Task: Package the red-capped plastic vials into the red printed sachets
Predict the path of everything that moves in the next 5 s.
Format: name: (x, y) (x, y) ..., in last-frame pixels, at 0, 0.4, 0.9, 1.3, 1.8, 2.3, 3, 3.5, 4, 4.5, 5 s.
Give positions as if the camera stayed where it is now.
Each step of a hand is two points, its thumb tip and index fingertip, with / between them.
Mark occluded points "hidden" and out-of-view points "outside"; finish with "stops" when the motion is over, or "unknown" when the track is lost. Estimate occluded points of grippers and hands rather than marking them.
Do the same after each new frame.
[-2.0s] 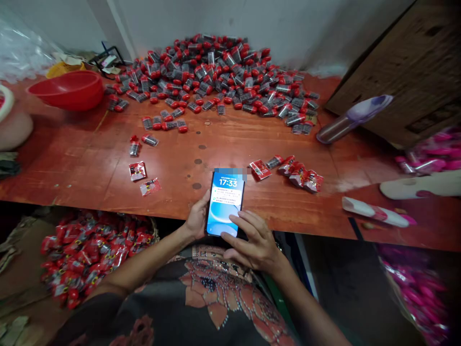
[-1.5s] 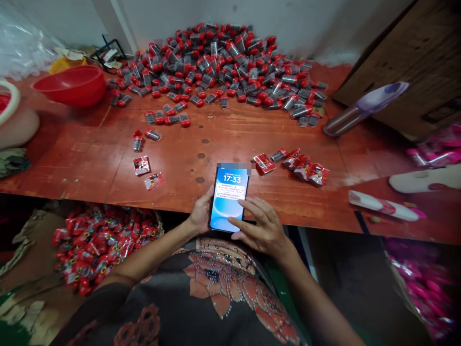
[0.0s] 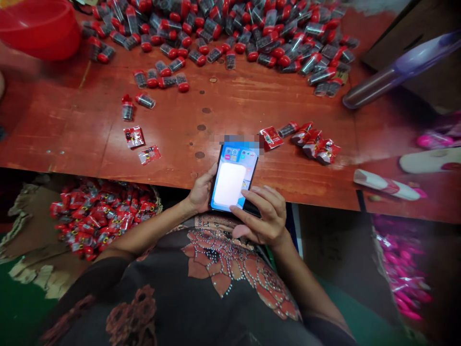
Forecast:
right hand: (231, 234)/(231, 209) (244, 221)/(240, 198) (248, 210)/(246, 186) (241, 214)/(240, 192) (235, 224)/(234, 199) (242, 206)/(240, 186) (243, 208)/(242, 185) (229, 239)/(229, 210) (229, 239)/(228, 212) (257, 198)/(254, 199) (253, 193)/(252, 185)

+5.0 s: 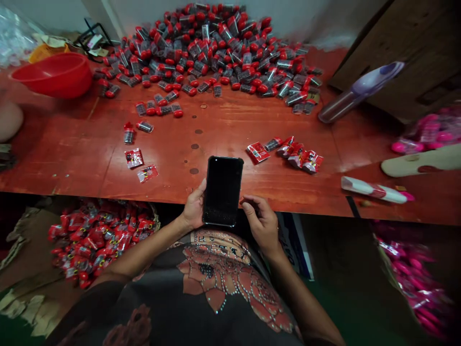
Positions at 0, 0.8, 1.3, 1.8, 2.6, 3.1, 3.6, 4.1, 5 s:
red printed sachet: (148, 174) (148, 174) (148, 174) (148, 174) (150, 177) (144, 160) (143, 161) (166, 150) (166, 144)
red-capped plastic vial: (145, 127) (145, 127) (145, 127) (145, 127) (145, 127) (145, 127) (173, 149) (179, 152) (182, 147)
right hand: (245, 205)/(243, 198) (250, 252)/(210, 247) unknown

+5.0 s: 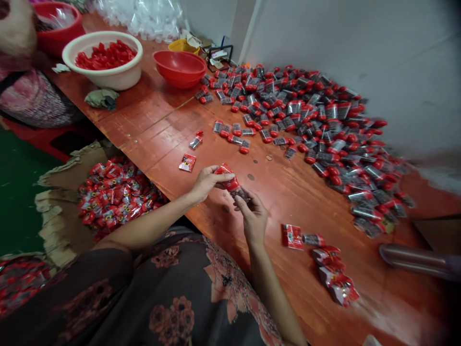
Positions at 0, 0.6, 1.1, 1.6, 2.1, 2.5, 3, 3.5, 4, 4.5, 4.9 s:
red printed sachet: (226, 178) (231, 178) (235, 179) (237, 177) (239, 179) (233, 184) (231, 178) (233, 176) (238, 175) (234, 178) (232, 177)
red-capped plastic vial: (237, 190) (240, 189) (241, 189) (239, 184) (240, 184) (234, 190) (232, 184) (234, 181) (237, 180) (235, 182) (234, 183)
left hand: (235, 174)/(229, 174) (242, 190)/(233, 173) (243, 185)/(238, 167) (245, 190)/(237, 174) (246, 191)/(240, 182) (232, 172)/(226, 177) (240, 188)/(234, 179) (241, 186)/(236, 174) (239, 187)/(238, 178) (240, 192)/(231, 182) (241, 188)/(235, 180)

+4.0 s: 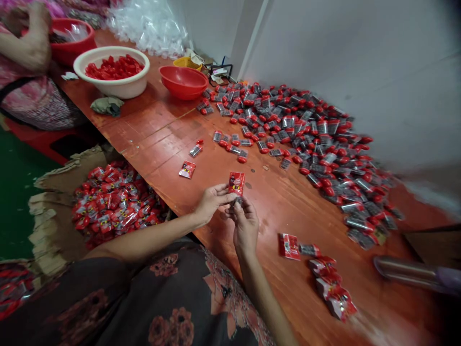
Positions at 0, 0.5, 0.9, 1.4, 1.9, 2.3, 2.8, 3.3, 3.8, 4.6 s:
red printed sachet: (236, 184) (233, 186) (230, 185) (230, 186) (233, 198) (257, 220) stops
red-capped plastic vial: (236, 188) (234, 190) (233, 191) (233, 192) (235, 200) (255, 221) stops
red printed sachet: (187, 170) (187, 170) (187, 170) (187, 170) (187, 170) (187, 170) (187, 169) (186, 169) (192, 169) (187, 234)
left hand: (237, 195)/(237, 186) (239, 200)/(230, 189) (239, 195)/(234, 188) (238, 196)/(236, 189) (237, 206)/(236, 197) (192, 175)/(187, 166) (191, 179)/(188, 165) (189, 176)/(187, 166) (189, 184)/(187, 170) (184, 164)/(182, 159)
right hand: (237, 204)/(240, 195) (236, 206)/(240, 198) (236, 206)/(240, 200) (237, 207)/(242, 196) (240, 211)/(241, 203) (260, 219)/(265, 211) (196, 171)/(196, 166) (191, 170)/(189, 170) (198, 166)/(197, 165) (189, 210)/(188, 220)

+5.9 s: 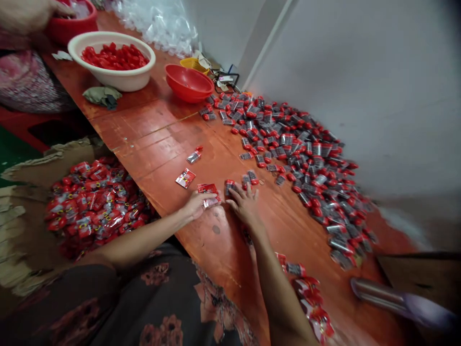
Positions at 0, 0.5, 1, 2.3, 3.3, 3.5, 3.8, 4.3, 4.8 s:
red printed sachet: (209, 195) (219, 210) (215, 208) (223, 204) (231, 204) (230, 208) (229, 211) (231, 218) (230, 233)
red printed sachet: hidden (212, 205) (205, 200) (211, 198) (223, 208) (223, 211) (222, 217) (226, 223) (210, 202)
red-capped plastic vial: (229, 187) (232, 197) (230, 192) (231, 214) (234, 211) (232, 214) (230, 219) (232, 224) (231, 238)
red-capped plastic vial: (244, 178) (254, 202) stops
left hand: (217, 195)/(216, 192) (229, 213)/(227, 210) (220, 201)/(218, 201) (229, 200)/(223, 199) (240, 226)/(238, 217) (242, 229)/(239, 219) (241, 236)/(238, 225) (244, 241)/(238, 231) (214, 212)/(211, 198)
right hand: (227, 199)/(228, 189) (231, 215)/(235, 206) (230, 195)/(232, 192) (232, 220)/(234, 209) (237, 231)/(242, 215) (240, 233)/(242, 221) (236, 242)/(241, 225) (237, 242)/(239, 232) (241, 264)/(240, 245)

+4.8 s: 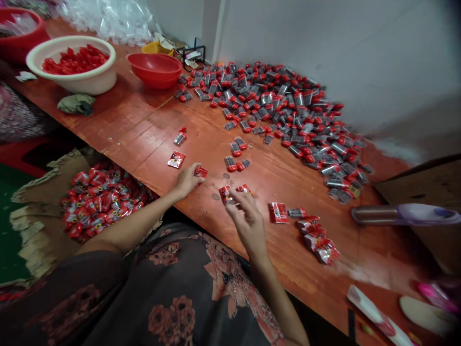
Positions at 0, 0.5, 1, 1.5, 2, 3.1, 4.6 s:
black smartphone: hidden hidden (228, 190) (248, 204) (256, 231) (254, 264) (242, 271)
left hand: (207, 180)/(202, 168) (215, 172)/(212, 160) (243, 184)/(235, 169) (234, 171)/(269, 190) (255, 197)/(280, 221) (265, 238)/(277, 269) (252, 240)/(264, 276)

